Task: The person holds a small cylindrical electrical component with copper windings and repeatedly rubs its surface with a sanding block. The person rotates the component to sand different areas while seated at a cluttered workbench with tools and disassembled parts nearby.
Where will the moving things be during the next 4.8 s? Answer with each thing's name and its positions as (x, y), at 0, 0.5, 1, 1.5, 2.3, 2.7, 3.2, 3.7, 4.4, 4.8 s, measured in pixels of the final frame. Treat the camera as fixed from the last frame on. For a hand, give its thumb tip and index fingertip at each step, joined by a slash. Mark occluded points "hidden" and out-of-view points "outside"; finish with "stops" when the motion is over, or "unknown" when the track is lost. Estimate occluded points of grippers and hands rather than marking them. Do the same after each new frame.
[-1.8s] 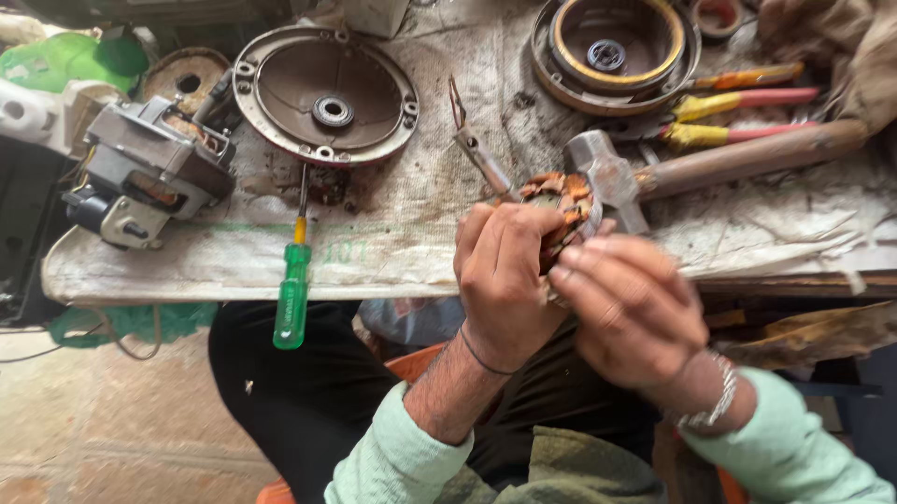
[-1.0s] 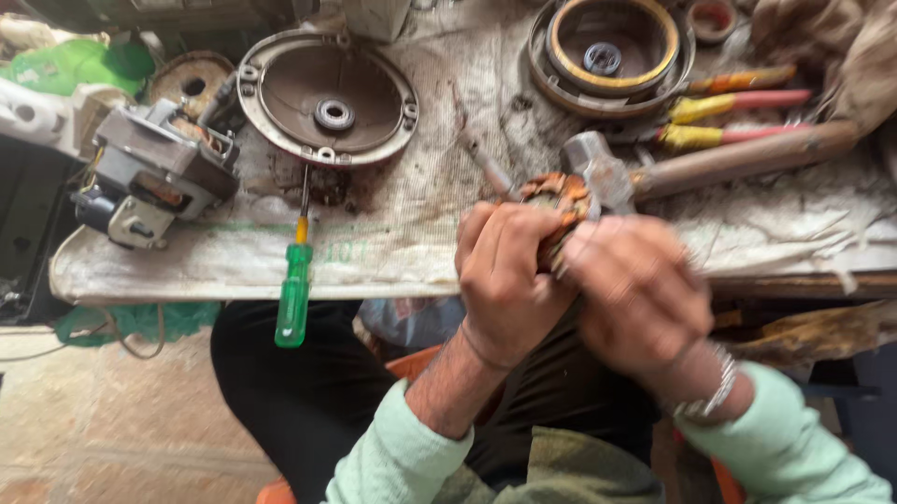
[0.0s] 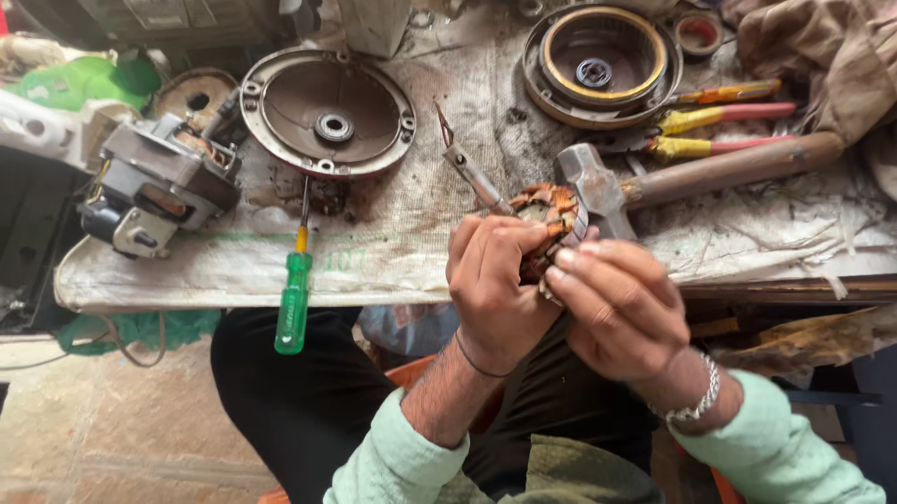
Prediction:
copper-wound stator with metal shaft: (542, 228) (539, 227) (537, 228) (523, 220) (530, 213) (541, 222) (552, 221) stops
reddish-brown sandpaper piece: (554, 287) (548, 301) (604, 262) (657, 224) (612, 235) (574, 243) (587, 226) hidden hidden (606, 218)
left hand: (568, 247)/(543, 233) (573, 245)/(539, 237) (574, 243)/(531, 238) (568, 225)/(520, 182) (568, 218)/(522, 174) (576, 237)/(545, 187) (583, 233)/(552, 184) (568, 237)/(552, 184) (570, 238)/(556, 186) (591, 242)/(561, 186)
right hand: (587, 263)/(563, 258) (589, 264)/(558, 261) (605, 238)/(579, 223) (631, 213)/(632, 197) (593, 213)/(597, 196) (585, 232)/(567, 220) (600, 232)/(575, 222) (593, 230)/(570, 222) (593, 228)/(576, 225) (613, 201)/(597, 191)

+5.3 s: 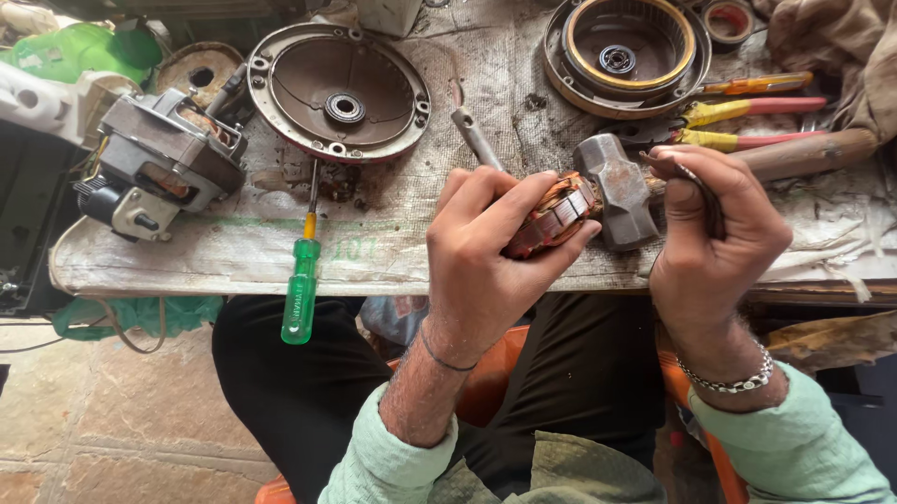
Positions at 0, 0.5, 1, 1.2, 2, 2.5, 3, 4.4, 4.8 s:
copper-wound stator with metal shaft: (549, 214) (567, 218) (576, 218) (572, 219) (575, 217) (576, 217) (576, 218) (569, 230) (564, 226)
reddish-brown sandpaper piece: (690, 186) (635, 221) (568, 290) (569, 290) (570, 288) (573, 282) hidden (621, 229) (638, 221)
left hand: (583, 231)/(550, 178) (606, 226)/(580, 177) (614, 226)/(586, 188) (598, 241)/(584, 184) (606, 238)/(588, 187) (605, 235)/(586, 188) (606, 237)/(590, 192) (601, 243)/(581, 199) (604, 229)/(571, 197)
right hand: (669, 172)/(673, 155) (644, 201)/(636, 188) (620, 260)/(591, 252) (619, 236)/(599, 223) (606, 259)/(585, 251) (612, 262)/(586, 246) (613, 263)/(591, 257) (631, 228)/(605, 224) (635, 206)/(630, 197)

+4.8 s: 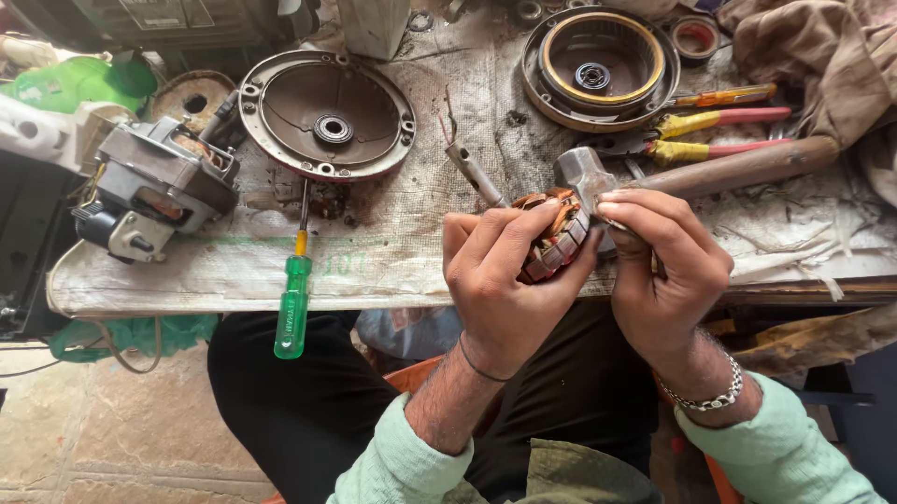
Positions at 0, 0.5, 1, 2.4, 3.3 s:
copper-wound stator with metal shaft: (549, 235) (547, 228) (549, 228) (544, 230) (535, 212)
reddish-brown sandpaper piece: (621, 228) (546, 292) (557, 283) (612, 218) (679, 183)
left hand: (588, 237)/(555, 207) (582, 235)/(551, 198) (571, 243)/(555, 195) (583, 229)/(552, 195) (583, 231)/(528, 178)
right hand: (617, 213)/(612, 205) (585, 274)/(560, 261) (596, 256)/(571, 251) (631, 191)/(610, 184) (713, 159)/(688, 155)

